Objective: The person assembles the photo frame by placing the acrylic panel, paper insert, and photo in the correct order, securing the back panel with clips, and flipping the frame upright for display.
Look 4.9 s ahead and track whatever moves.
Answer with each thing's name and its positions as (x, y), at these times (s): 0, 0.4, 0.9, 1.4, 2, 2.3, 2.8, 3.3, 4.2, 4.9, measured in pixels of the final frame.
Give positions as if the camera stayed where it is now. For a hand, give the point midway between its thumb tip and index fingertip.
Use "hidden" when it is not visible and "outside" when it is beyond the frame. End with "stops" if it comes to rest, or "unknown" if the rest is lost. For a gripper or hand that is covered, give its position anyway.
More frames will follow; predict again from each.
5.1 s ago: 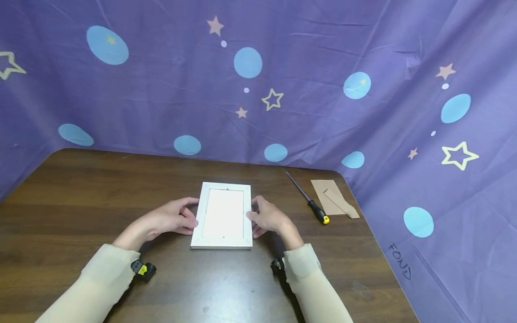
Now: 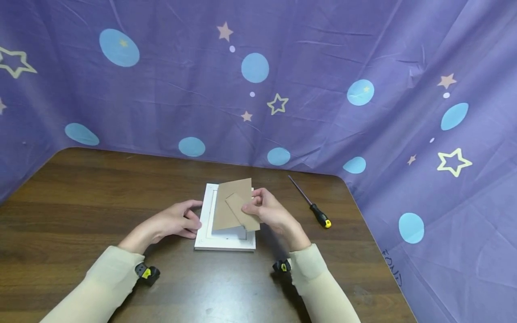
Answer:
brown cardboard back panel with stand: (233, 205) (228, 211) stops
right hand: (241, 202) (236, 208) (235, 211) stops

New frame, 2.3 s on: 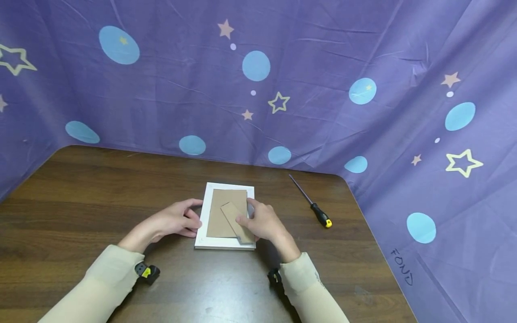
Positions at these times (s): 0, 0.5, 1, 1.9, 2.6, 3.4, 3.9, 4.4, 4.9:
black and yellow screwdriver: (313, 205) (313, 205) (313, 205) (313, 205) (313, 205) (313, 205) (312, 203) (311, 199) (299, 191)
right hand: (236, 207) (236, 208) (234, 209) (234, 210) (235, 211) (281, 190) (307, 203) (305, 201) (293, 193)

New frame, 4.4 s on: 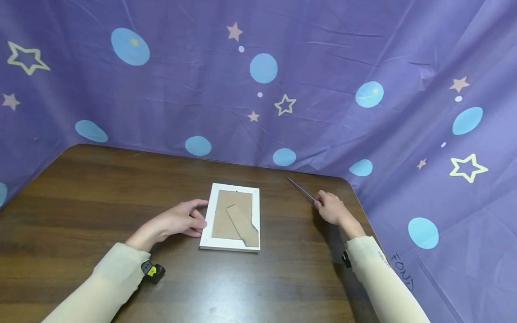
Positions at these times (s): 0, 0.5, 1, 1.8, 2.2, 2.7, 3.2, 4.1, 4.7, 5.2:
black and yellow screwdriver: (316, 201) (304, 193) (286, 189) (273, 177) (266, 170) (262, 169) (256, 170) (261, 166) (255, 182) (258, 183)
right hand: (310, 203) (298, 195) (279, 190) (267, 178) (260, 171) (257, 170) (255, 170) (256, 168) (258, 181) (260, 185)

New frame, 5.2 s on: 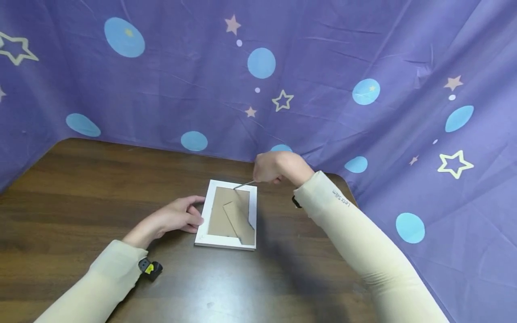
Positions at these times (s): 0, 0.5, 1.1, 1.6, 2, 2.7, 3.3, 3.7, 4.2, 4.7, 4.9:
black and yellow screwdriver: (256, 180) (264, 167) (261, 167) (254, 167) (250, 170) (249, 183) (245, 199) (243, 205) (241, 208) stops
right hand: (258, 181) (257, 170) (256, 171) (252, 168) (250, 166) (261, 187) (245, 209) (241, 212) (238, 218) stops

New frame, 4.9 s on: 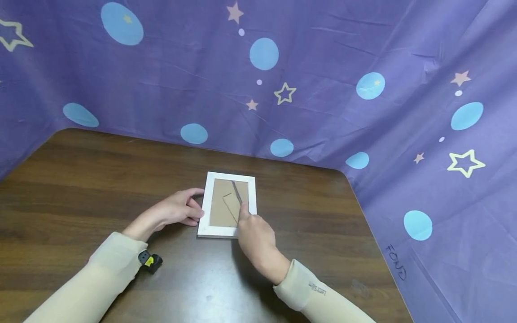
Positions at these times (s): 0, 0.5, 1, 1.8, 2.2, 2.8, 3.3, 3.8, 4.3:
black and yellow screwdriver: (242, 204) (244, 206) (259, 188) (253, 183) (249, 180) (247, 179) (247, 179) (235, 174) (232, 174)
right hand: (241, 212) (241, 212) (253, 192) (249, 183) (240, 179) (239, 177) (238, 178) (232, 172) (231, 168)

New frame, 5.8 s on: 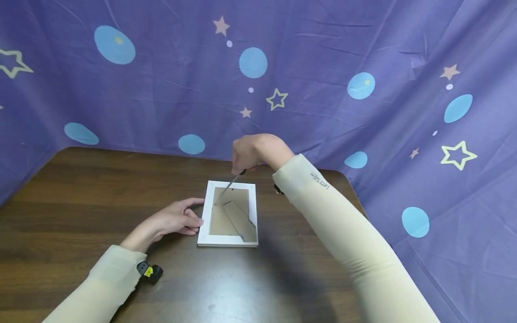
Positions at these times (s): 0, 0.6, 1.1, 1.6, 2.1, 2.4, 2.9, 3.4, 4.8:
black and yellow screwdriver: (238, 175) (239, 177) (234, 175) (236, 178) (241, 183) (243, 187) (246, 198) (251, 209) (246, 201)
right hand: (235, 172) (231, 175) (231, 171) (233, 177) (235, 185) (236, 188) (239, 199) (244, 211) (239, 203)

